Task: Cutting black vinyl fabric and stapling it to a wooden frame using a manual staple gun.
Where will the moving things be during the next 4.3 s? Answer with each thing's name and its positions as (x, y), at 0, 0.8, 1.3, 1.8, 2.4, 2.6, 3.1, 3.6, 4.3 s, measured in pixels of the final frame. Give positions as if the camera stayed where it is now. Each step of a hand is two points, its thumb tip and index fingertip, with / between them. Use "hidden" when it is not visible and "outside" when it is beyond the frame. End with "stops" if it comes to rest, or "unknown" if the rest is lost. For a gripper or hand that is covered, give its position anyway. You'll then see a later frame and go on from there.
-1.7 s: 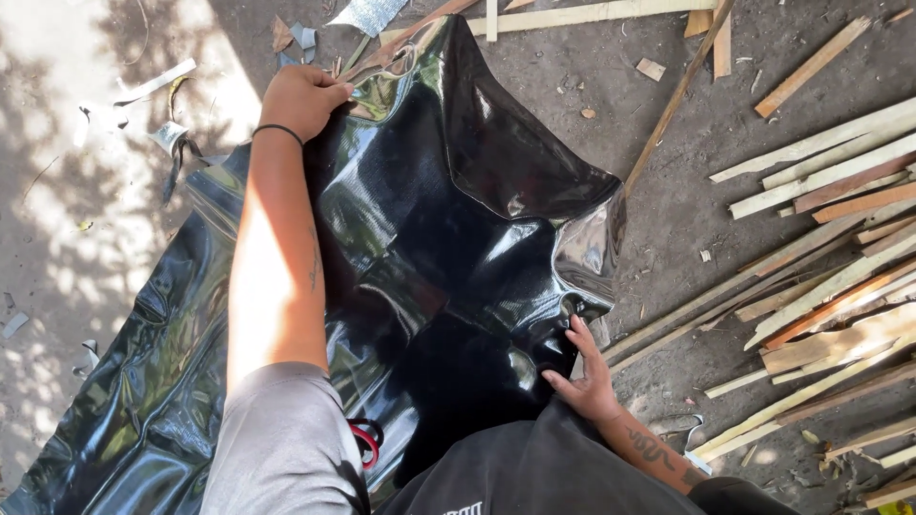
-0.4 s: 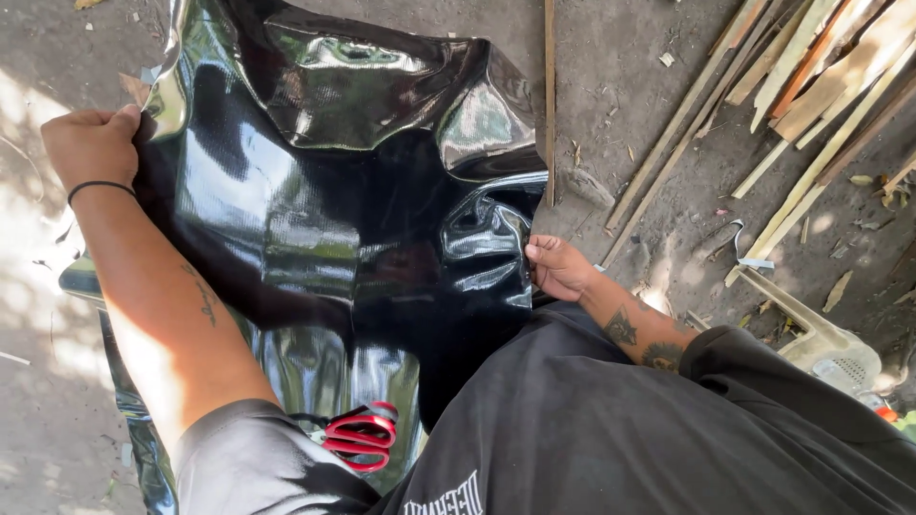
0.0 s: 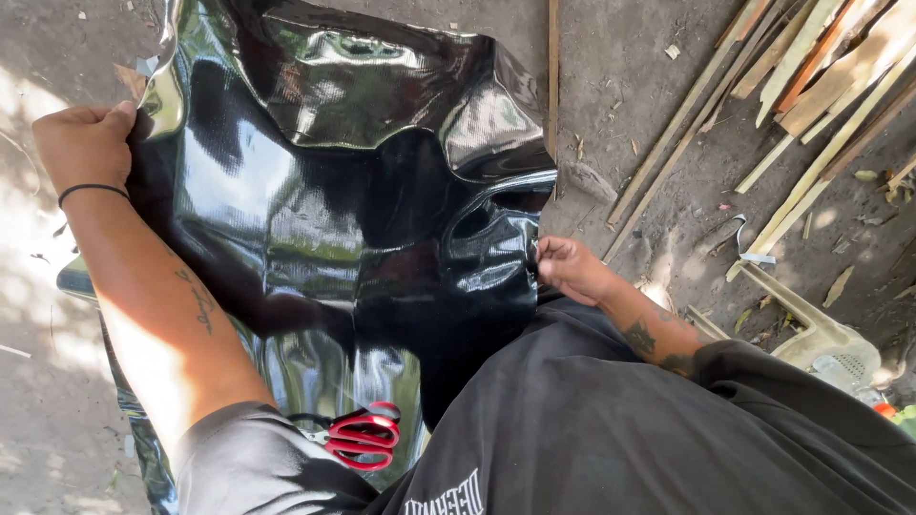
glossy black vinyl sheet: (322, 308) (330, 309) (348, 301) (325, 347) (338, 353) (329, 355) (326, 362) (342, 312) (342, 312)
left hand: (131, 102)/(130, 131) (132, 105)/(128, 135) (148, 101)/(140, 127) (110, 349)/(69, 344) outside outside outside outside outside
right hand: (536, 267)/(536, 261) (528, 276)/(525, 275) (538, 272)/(526, 262) (566, 257)/(564, 252) (575, 239)/(582, 232) (580, 310)/(585, 300) (652, 319)/(641, 292) (688, 321)/(684, 309) (812, 269)/(801, 249)

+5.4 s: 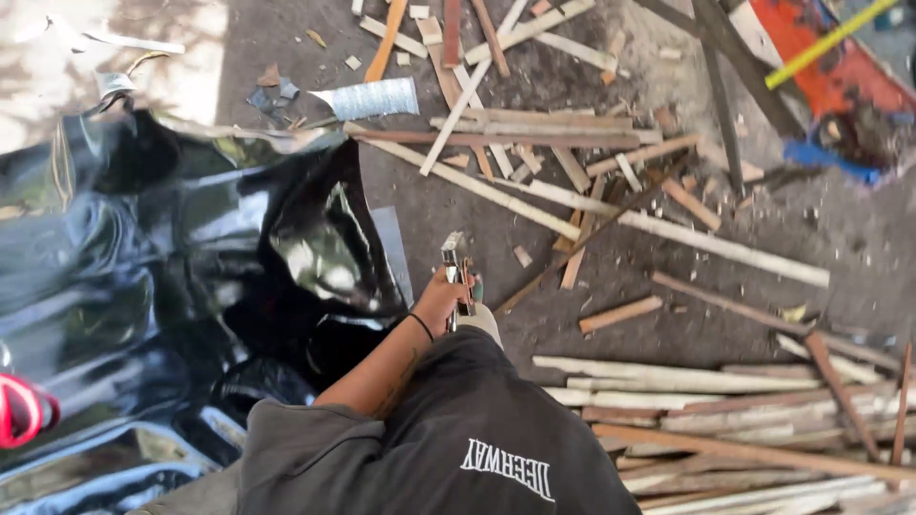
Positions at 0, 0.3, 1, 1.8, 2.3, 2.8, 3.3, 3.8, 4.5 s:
glossy black vinyl sheet: (129, 308) (129, 308) (129, 308) (129, 308) (129, 308) (129, 308) (192, 326) (196, 324) (204, 321)
metal staple gun: (457, 275) (439, 195) (424, 218) (469, 293) (68, 314) stops
left hand: (466, 309)/(468, 279) (454, 223)/(450, 197) (431, 207)/(437, 207) (463, 269)/(461, 287) (91, 273)/(60, 302) (154, 258)/(125, 300) (204, 236)/(179, 274) (211, 230)/(184, 276) (215, 234)/(184, 277)

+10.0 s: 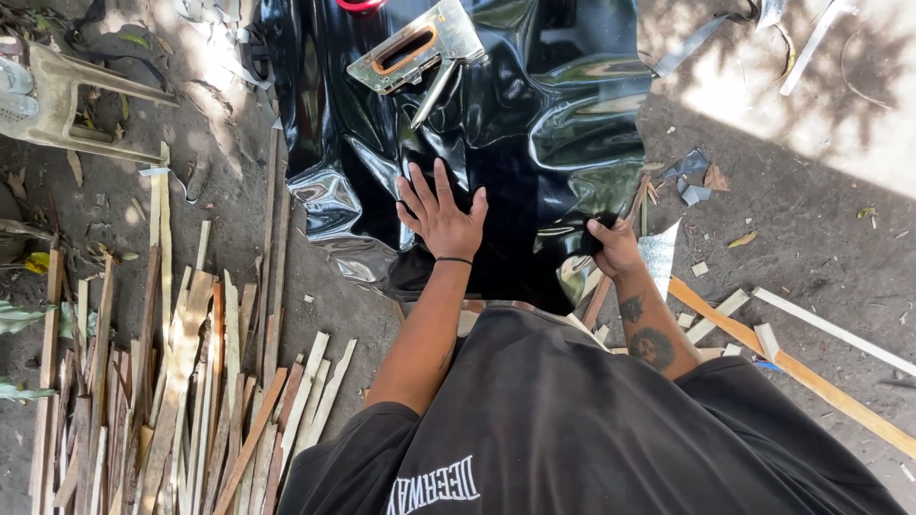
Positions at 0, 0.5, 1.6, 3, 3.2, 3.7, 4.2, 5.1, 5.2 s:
glossy black vinyl sheet: (461, 93) (461, 99) (449, 75) (453, 75) (457, 80) (459, 75) (461, 80) (447, 75) (447, 76)
left hand: (484, 185)/(435, 159) (483, 185)/(437, 158) (413, 206)/(379, 182) (306, 192)/(307, 199) (310, 191)/(305, 201) (316, 187)/(315, 195) (319, 190)/(325, 196) (301, 198)/(287, 173) (301, 196)/(288, 171)
right hand: (588, 223)/(589, 215) (585, 217)/(583, 214) (569, 152)/(616, 121) (567, 148)/(611, 136) (573, 150)/(590, 152) (583, 151)/(596, 148) (596, 157)/(612, 162) (592, 165)/(618, 148) (594, 164)/(618, 148)

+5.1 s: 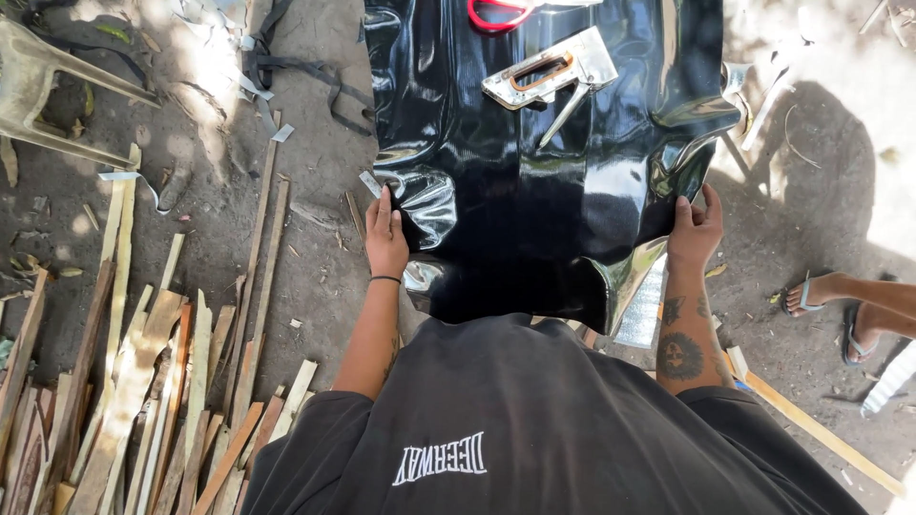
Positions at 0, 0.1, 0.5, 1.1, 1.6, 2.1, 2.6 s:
glossy black vinyl sheet: (544, 107) (544, 108) (543, 106) (542, 117) (539, 112) (539, 112) (530, 120)
metal staple gun: (551, 72) (551, 72) (551, 72) (551, 72) (551, 72) (553, 65) (527, 261)
left hand: (396, 212)/(386, 186) (395, 210)/(386, 185) (386, 175)/(382, 180) (377, 177)/(379, 185) (391, 162)/(376, 158) (566, 102)/(552, 67) (551, 273)/(529, 234)
right hand: (686, 197)/(709, 184) (687, 196)/(708, 184) (685, 196)/(703, 186) (684, 199)/(697, 193) (696, 218)/(717, 207) (676, 264)/(681, 253) (574, 324)/(570, 323)

